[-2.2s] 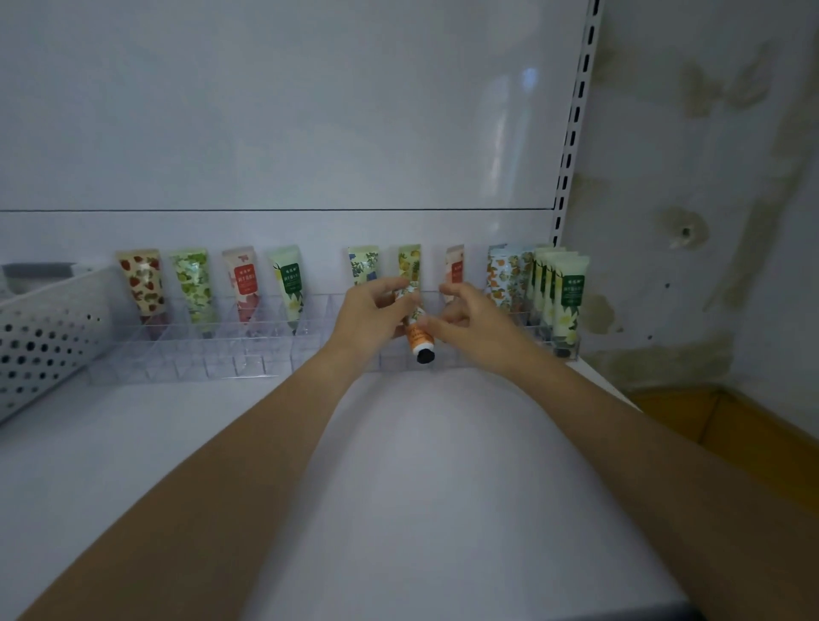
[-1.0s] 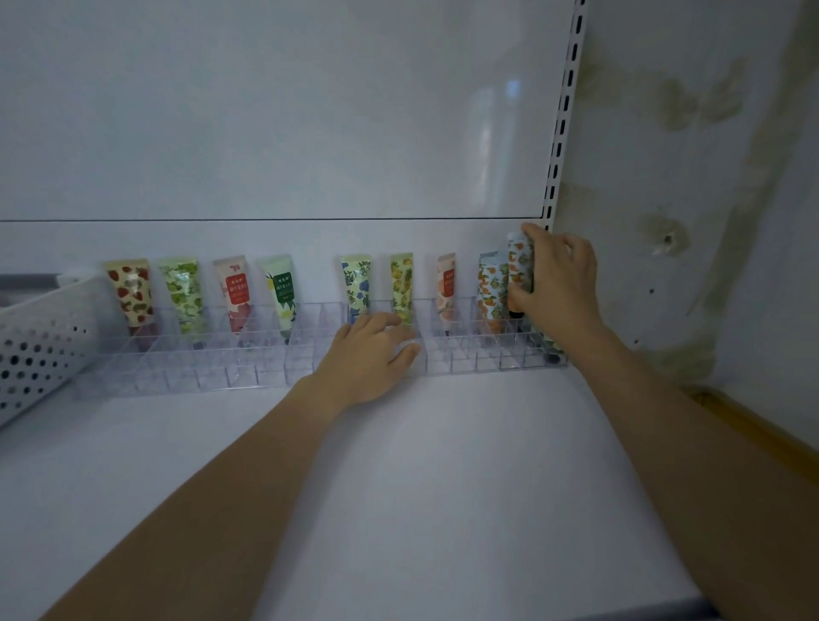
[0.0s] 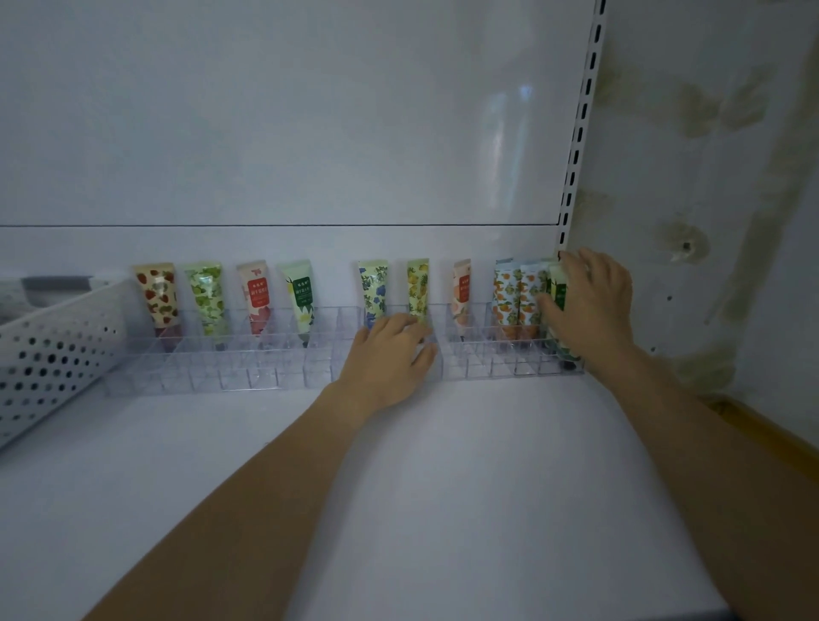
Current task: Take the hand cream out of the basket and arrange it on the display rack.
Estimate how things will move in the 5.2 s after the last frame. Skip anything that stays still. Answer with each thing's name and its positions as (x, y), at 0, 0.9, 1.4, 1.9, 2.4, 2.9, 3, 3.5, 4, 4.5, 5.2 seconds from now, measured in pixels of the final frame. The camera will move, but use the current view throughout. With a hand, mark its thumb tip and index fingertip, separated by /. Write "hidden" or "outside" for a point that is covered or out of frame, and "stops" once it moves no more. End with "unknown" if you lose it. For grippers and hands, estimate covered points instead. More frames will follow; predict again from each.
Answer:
light blue hand cream tube with orange pattern: hidden outside outside outside (258, 237) (404, 312) (399, 325) (398, 334) (401, 333) (455, 293) (507, 297)
pink hand cream tube with red label: hidden hidden (55, 334) (91, 237) (377, 265) (519, 290) (517, 287) (481, 273) (481, 291) stops
left hand: (432, 339)/(431, 323) outside outside outside (273, 186)/(277, 206) (401, 271)/(413, 276) (397, 277)/(414, 280) (389, 304)/(382, 287) (385, 307)/(383, 289) (393, 299)/(393, 271) (409, 348)/(411, 328)
right hand: (542, 290)/(567, 248) outside (35, 335)/(34, 331) (75, 182)/(71, 191) (339, 210)/(334, 230) (518, 243)/(520, 250) (521, 243)/(525, 246) (486, 234)/(482, 229) (486, 248)/(480, 244) (445, 307)/(453, 250) (494, 321)/(517, 258)

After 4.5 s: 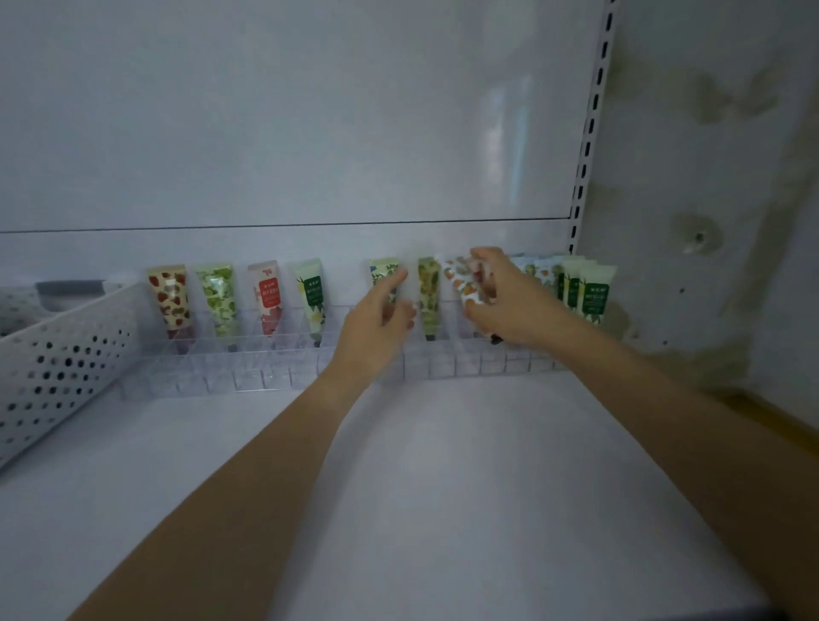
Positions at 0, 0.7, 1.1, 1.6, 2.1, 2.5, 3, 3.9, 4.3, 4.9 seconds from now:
light blue hand cream tube with orange pattern: (468, 289) (520, 292) hidden hidden hidden hidden hidden hidden hidden (537, 290)
pink hand cream tube with red label: hidden hidden hidden outside outside outside (104, 237) (482, 252) (491, 265) (474, 293)
pink hand cream tube with red label: outside outside outside outside outside outside outside (358, 285) (407, 303) (398, 312)
left hand: (406, 296)/(404, 268) (422, 345)/(424, 325) (370, 275)/(372, 261) outside outside/(9, 317) outside/(15, 354) (6, 229)/(3, 245) (372, 258)/(368, 251) (407, 295)/(416, 281) (396, 302)/(404, 287)
right hand: (459, 303)/(465, 246) (508, 317)/(529, 252) (436, 286)/(439, 227) outside outside (11, 324)/outside (130, 251)/(132, 244) (479, 235)/(471, 238) (485, 264)/(519, 201) (471, 303)/(476, 242)

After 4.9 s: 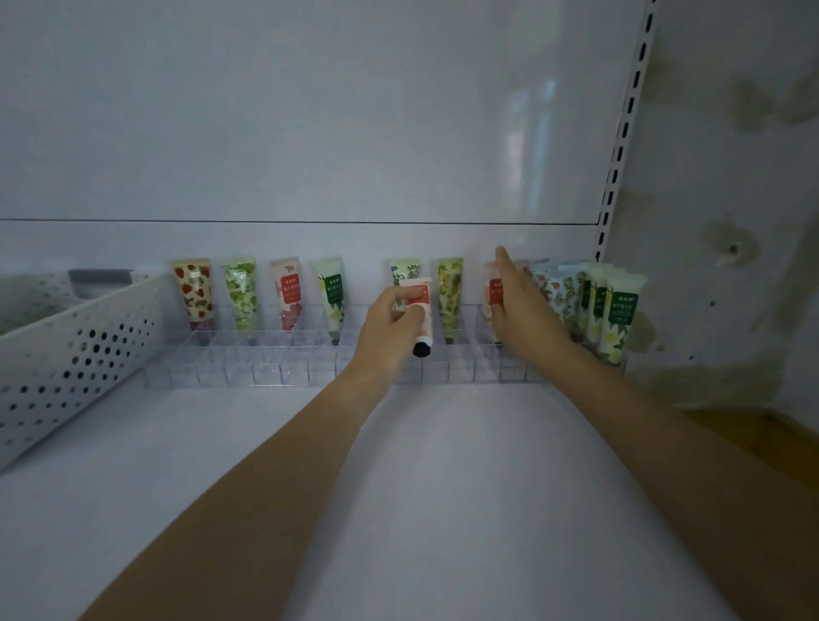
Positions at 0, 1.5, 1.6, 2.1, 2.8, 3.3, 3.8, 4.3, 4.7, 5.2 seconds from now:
pink hand cream tube with red label: (418, 314) (522, 263) (537, 255) (525, 290) (522, 295) stops
pink hand cream tube with red label: (0, 342) (0, 342) (0, 342) (0, 342) (0, 342) (0, 342) (0, 342) outside outside outside
yellow-green patterned hand cream tube: (73, 324) (73, 324) (73, 324) (73, 324) (73, 324) (73, 324) (73, 324) (88, 327) (89, 319) (15, 265)
left hand: (416, 303)/(425, 289) (429, 347)/(429, 321) (431, 348)/(430, 326) (432, 348)/(431, 329) (407, 290)/(404, 283) (66, 205)/(81, 203) (37, 297)/(53, 291) (77, 327)/(77, 319) (73, 309)/(92, 308) (36, 249)/(28, 233)
right hand: (492, 307)/(499, 245) (508, 294)/(541, 209) (522, 281)/(564, 191) (517, 301)/(531, 244) (480, 307)/(489, 247) (120, 244)/(131, 208) (29, 329)/(48, 311) (42, 348)/(45, 329) (51, 343)/(42, 325) (52, 332)/(22, 319)

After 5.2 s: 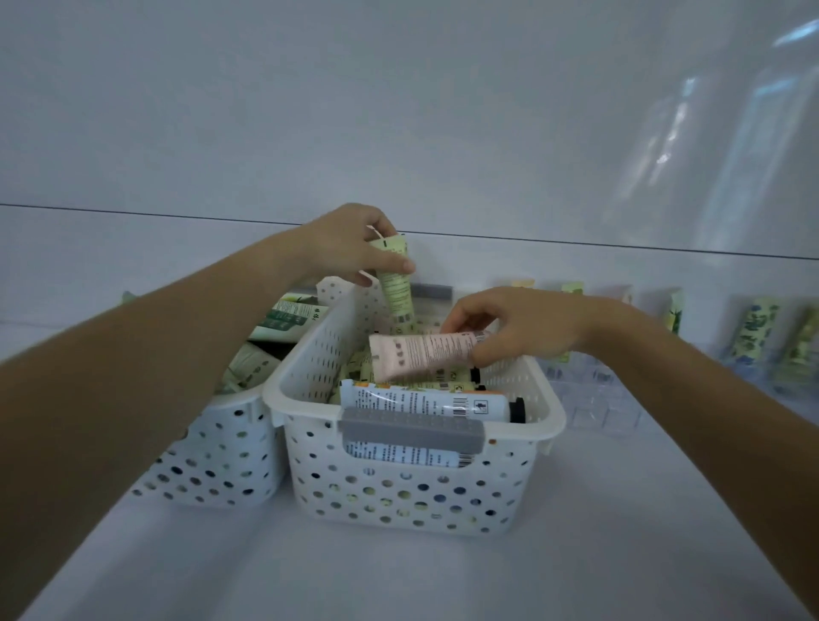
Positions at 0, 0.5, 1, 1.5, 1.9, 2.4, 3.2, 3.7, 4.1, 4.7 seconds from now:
pink hand cream tube with red label: (429, 352) (597, 237) outside outside outside outside outside stops
yellow-green patterned hand cream tube: (395, 282) (460, 213) (804, 291) outside outside outside outside outside outside outside
left hand: (414, 266)/(400, 248) (485, 150)/(469, 158) (816, 249)/outside outside outside/(809, 333) outside outside outside outside/(809, 387) outside/(809, 385)
right hand: (458, 361)/(436, 345) (606, 264)/(574, 255) outside outside outside outside outside outside outside outside

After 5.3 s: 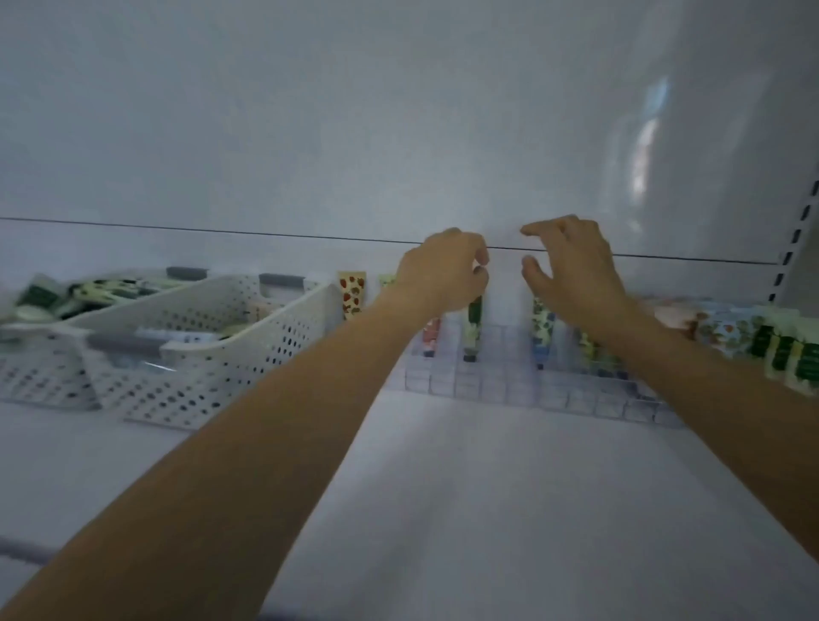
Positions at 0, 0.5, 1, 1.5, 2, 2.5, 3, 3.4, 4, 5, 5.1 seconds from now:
yellow-green patterned hand cream tube: hidden (228, 328) (219, 322) (216, 315) (264, 252) (359, 226) (586, 257) (625, 292) (588, 326) stops
pink hand cream tube with red label: hidden (291, 317) (291, 317) (288, 322) (270, 282) (308, 225) (469, 285) (504, 316) (516, 335) (569, 333) (600, 324)
left hand: (481, 263)/(484, 255) (213, 259)/(226, 254) (248, 293)/(271, 294) (253, 313)/(277, 310) (253, 264)/(256, 262) (311, 184)/(306, 187) (469, 269)/(476, 248) (500, 319)/(504, 276) (519, 337)/(516, 302) (555, 341)/(575, 310) (554, 361)/(575, 338)
right hand: (527, 257)/(526, 228) (250, 271)/(250, 261) (247, 333)/(259, 323) (251, 328)/(253, 325) (298, 233)/(287, 240) (390, 241)/(369, 243) (587, 252)/(576, 259) (609, 295)/(633, 268) (583, 335)/(609, 294) (553, 345)/(590, 290) (578, 334)/(642, 270)

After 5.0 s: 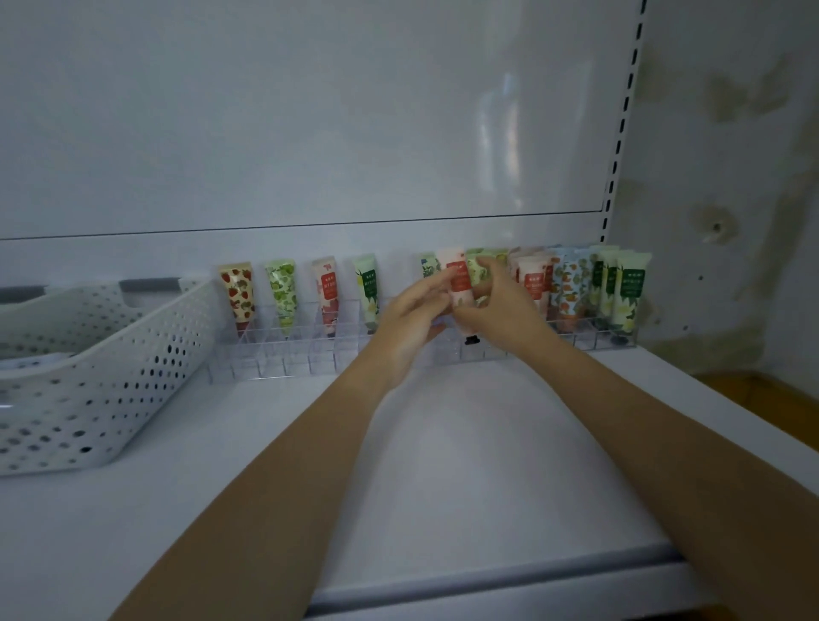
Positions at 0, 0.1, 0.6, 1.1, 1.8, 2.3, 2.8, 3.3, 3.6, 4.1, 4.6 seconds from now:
pink hand cream tube with red label: (458, 289) (483, 278) (565, 269) (554, 290) (522, 284) stops
yellow-green patterned hand cream tube: (117, 352) (117, 352) (117, 352) (117, 352) (117, 352) (117, 352) (117, 352) (125, 356) (114, 338) (202, 233) (405, 287)
pale green hand cream tube with blueberry pattern: (134, 343) (134, 343) (134, 343) (134, 343) (134, 343) (134, 343) (134, 343) (134, 348) (103, 320) (113, 211) (340, 284)
left hand: (448, 299)/(461, 269) (450, 318)/(465, 294) (436, 350)/(448, 330) (438, 354)/(449, 331) (215, 227)/(236, 216) (19, 361)/(27, 350) (88, 326)/(127, 320) (117, 354)/(146, 345) (123, 307)/(133, 296) (104, 187)/(77, 169) (336, 238)/(329, 240)
right hand: (449, 304)/(473, 251) (468, 290)/(511, 227) (552, 288)/(592, 222) (550, 303)/(568, 244) (323, 262)/(311, 217) (94, 295)/(99, 301) (132, 321)/(129, 318) (135, 356)/(133, 351) (131, 333)/(112, 330) (217, 257)/(198, 240) (402, 289)/(391, 289)

